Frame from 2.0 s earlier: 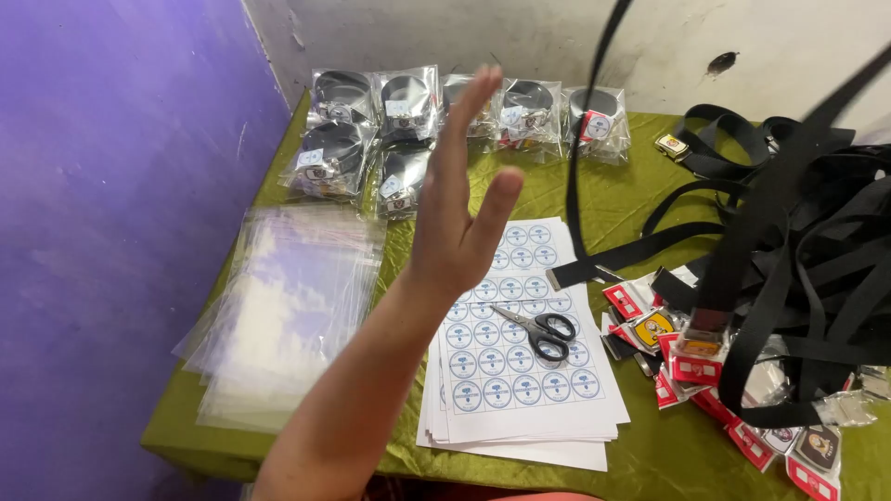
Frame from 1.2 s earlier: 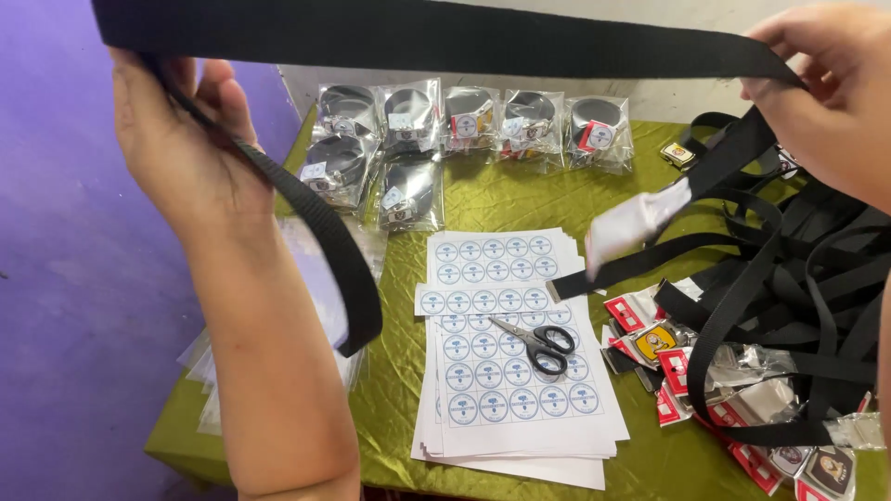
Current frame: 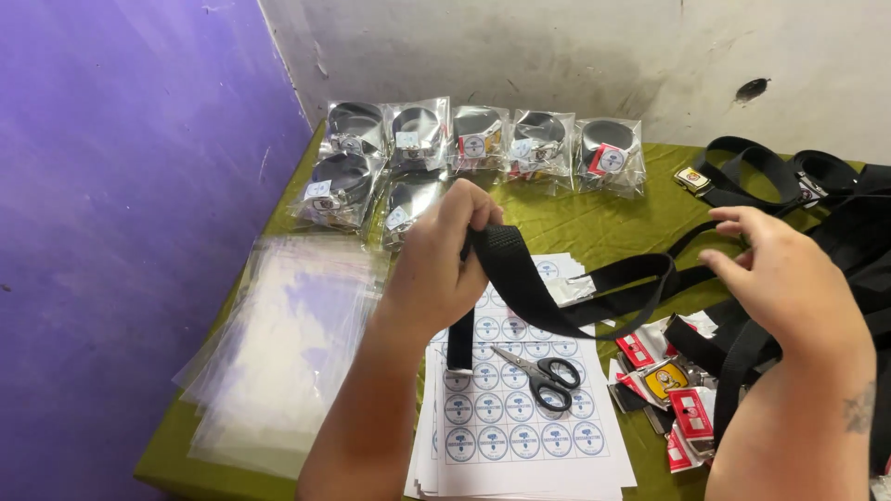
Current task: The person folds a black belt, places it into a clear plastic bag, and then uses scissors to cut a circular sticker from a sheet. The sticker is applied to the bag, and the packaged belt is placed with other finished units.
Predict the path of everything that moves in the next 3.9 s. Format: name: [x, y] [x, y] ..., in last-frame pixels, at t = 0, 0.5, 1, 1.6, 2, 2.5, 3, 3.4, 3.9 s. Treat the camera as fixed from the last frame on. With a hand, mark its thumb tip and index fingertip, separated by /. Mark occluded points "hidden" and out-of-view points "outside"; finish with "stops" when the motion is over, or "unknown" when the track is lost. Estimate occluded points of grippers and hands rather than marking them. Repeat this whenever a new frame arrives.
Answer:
black belt with yellow buckle and red tag: [536, 299] [487, 294] [499, 300] [593, 272] [557, 242] [566, 273] [578, 259] [575, 265] [570, 300]
left hand: [489, 237]/[479, 234] [484, 225]/[497, 203] [528, 279]/[538, 260] [591, 305]/[582, 305] [562, 257]/[565, 265] [568, 259]/[557, 247] [570, 257]/[563, 256] [564, 262]/[552, 263] [554, 286]/[560, 292]
right hand: [696, 256]/[702, 216] [521, 433]/[511, 434] [542, 308]/[553, 265] [626, 236]/[615, 216] [583, 255]/[587, 237] [589, 261]/[580, 271] [595, 264]/[589, 262] [574, 282]/[580, 285] [605, 286]/[592, 245]

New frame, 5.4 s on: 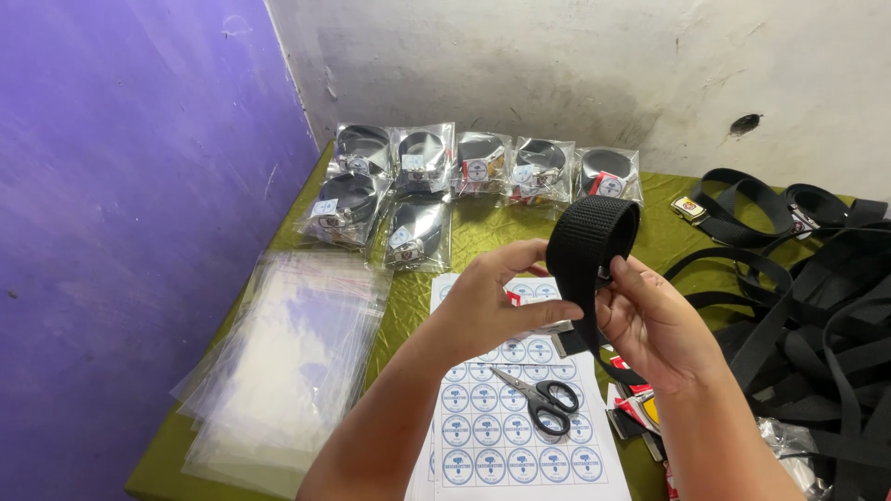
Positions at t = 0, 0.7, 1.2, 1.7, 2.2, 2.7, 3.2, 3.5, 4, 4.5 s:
black belt with yellow buckle and red tag: [590, 250] [554, 282] [566, 270] [579, 277] [568, 277] [563, 275] [563, 262] [575, 269] [565, 268] [567, 272]
left hand: [579, 315]/[577, 267] [550, 277]/[549, 251] [554, 276]/[552, 255] [573, 287]/[572, 259] [549, 261]/[553, 263] [554, 269]/[553, 262] [564, 284]/[559, 261] [567, 290]/[558, 280] [562, 277]/[553, 265] [566, 295]/[554, 278]
right hand: [613, 263]/[585, 246] [570, 295]/[562, 284] [594, 290]/[572, 282] [600, 292]/[593, 276] [584, 310]/[588, 291] [576, 315]/[581, 294] [574, 312]/[574, 293] [573, 306]/[574, 280] [564, 305]/[566, 289] [568, 308]/[567, 296]

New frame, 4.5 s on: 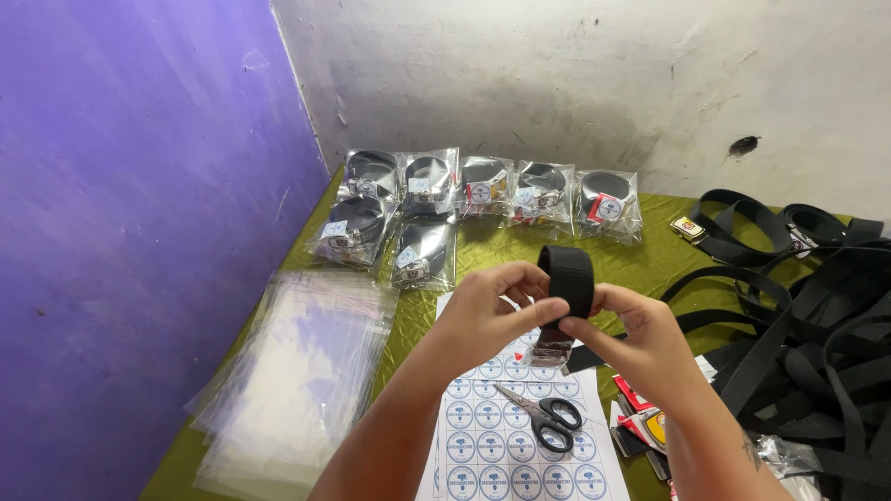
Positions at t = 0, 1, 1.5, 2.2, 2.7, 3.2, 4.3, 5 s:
black belt with yellow buckle and red tag: [565, 289] [551, 276] [494, 277] [534, 342] [527, 333] [526, 347] [526, 365] [539, 355]
clear plastic bag: hidden hidden hidden hidden hidden hidden [330, 348] [379, 318]
black-handled scissors: [542, 415] [542, 415] [538, 399] [569, 400] stops
left hand: [564, 312]/[553, 295] [537, 317]/[529, 288] [492, 313]/[490, 294] [517, 372]/[525, 361] [515, 366]/[519, 351] [513, 380]/[518, 364] [387, 311]/[352, 289] [405, 330]/[396, 287]
right hand: [568, 324]/[567, 313] [560, 311]/[553, 300] [542, 426]/[543, 392] [542, 420]/[556, 358] [545, 421]/[556, 355] [547, 408]/[556, 350] [542, 413]/[533, 385] [557, 400]/[550, 372]

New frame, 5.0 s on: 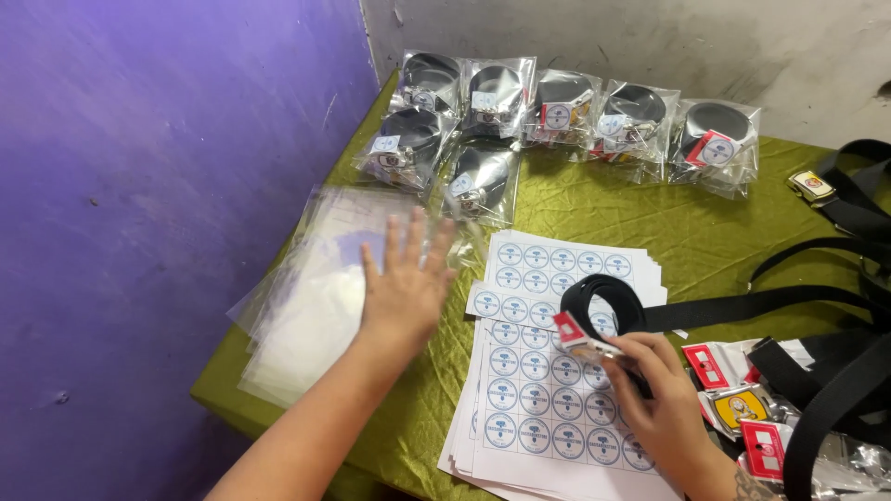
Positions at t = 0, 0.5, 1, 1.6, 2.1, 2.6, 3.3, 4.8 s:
black belt with yellow buckle and red tag: [600, 316] [643, 300] [623, 312] [612, 314] [657, 303] [656, 305] [652, 306] [595, 359]
clear plastic bag: [425, 250] [495, 257] [490, 259] [490, 259] [489, 257] [505, 262] [515, 261] [613, 277]
left hand: [453, 269]/[448, 219] [588, 355]/[575, 295] [594, 322]/[592, 306] [593, 335]/[599, 321] [572, 359]/[549, 332] [538, 304]/[545, 300] [510, 311]/[540, 295] [566, 308]/[585, 277]
right hand: [614, 366]/[611, 336] [653, 344]/[652, 322] [639, 354]/[637, 337] [620, 366]/[625, 343] [667, 343]/[670, 332] [664, 344]/[670, 334] [661, 350]/[662, 336] [611, 416]/[610, 386]

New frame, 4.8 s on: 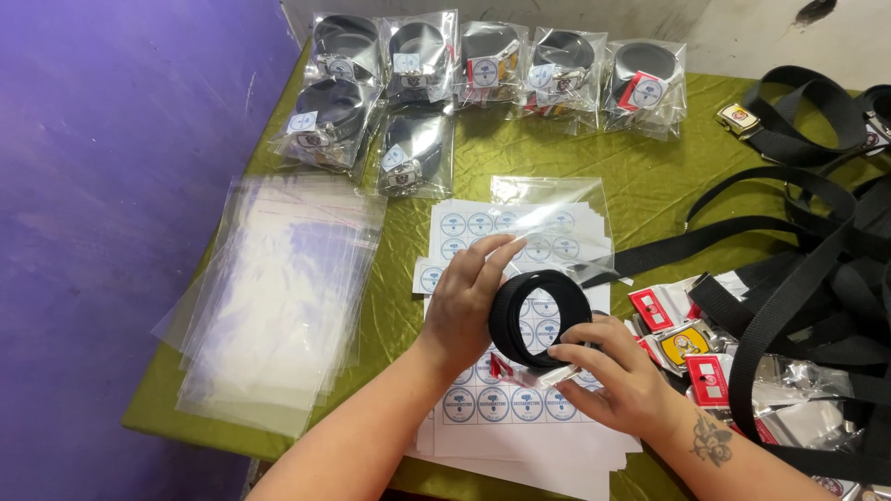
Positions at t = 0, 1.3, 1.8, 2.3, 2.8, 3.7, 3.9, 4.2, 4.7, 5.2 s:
black belt with yellow buckle and red tag: [540, 324] [563, 280] [551, 286] [557, 281] [544, 287] [547, 285] [538, 277] [548, 277] [549, 285] [552, 277]
clear plastic bag: [548, 239] [521, 226] [521, 226] [521, 234] [497, 264] [494, 274] [494, 256] [500, 249] [524, 248] [548, 261]
left hand: [507, 277]/[519, 244] [542, 309]/[535, 275] [510, 269]/[517, 271] [547, 297]/[533, 281] [526, 272]/[525, 265] [552, 310]/[545, 283] [535, 295]/[530, 280] [551, 310]/[545, 285] [539, 311]/[532, 260] [584, 353]/[582, 355]
right hand: [561, 378]/[557, 349] [562, 321]/[568, 305] [559, 328]/[560, 314] [563, 319]/[566, 303] [558, 325]/[560, 315] [558, 333]/[559, 303] [564, 328]/[565, 282] [568, 323]/[564, 296] [567, 346]/[565, 314] [573, 346]/[568, 303]

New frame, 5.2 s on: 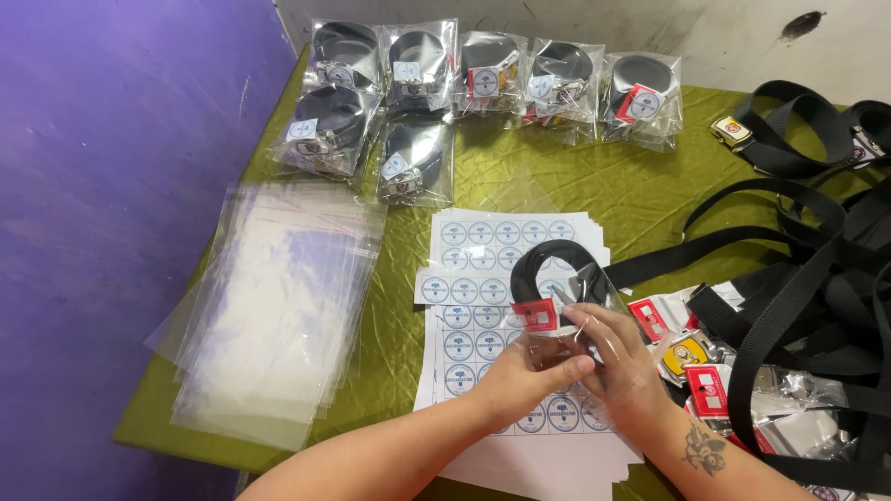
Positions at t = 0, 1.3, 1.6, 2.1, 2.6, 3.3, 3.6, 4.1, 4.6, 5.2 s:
black belt with yellow buckle and red tag: [557, 287] [551, 288] [552, 287] [558, 285] [550, 286] [560, 258] [520, 217] stops
clear plastic bag: [554, 271] [579, 305] [582, 310] [592, 330] [586, 330] [587, 289] [549, 261] [548, 251] stops
black-handled scissors: [596, 342] [596, 342] [596, 342] [596, 342] [596, 342] [596, 342] [596, 342] [596, 342] [590, 350] [659, 330]
strip of round blue stickers: [476, 289] [476, 289] [476, 289] [476, 289] [476, 289] [476, 289] [476, 289] [476, 289] [505, 294] [469, 308]
left hand: [590, 362]/[587, 364] [557, 330]/[546, 288] [572, 341]/[565, 302] [567, 338]/[568, 311] [563, 332]/[551, 299] [459, 254]/[434, 223] [460, 246]/[439, 213] [452, 246]/[444, 215] [484, 301]/[477, 267] [446, 293]/[446, 285]
right hand: [578, 355]/[573, 312] [567, 345]/[563, 311] [571, 345]/[564, 311] [574, 341]/[573, 314] [566, 342]/[563, 310] [558, 297]/[555, 276] [532, 256]/[522, 220] [626, 335]/[616, 330] [616, 361]/[612, 342] [631, 354]/[629, 327]

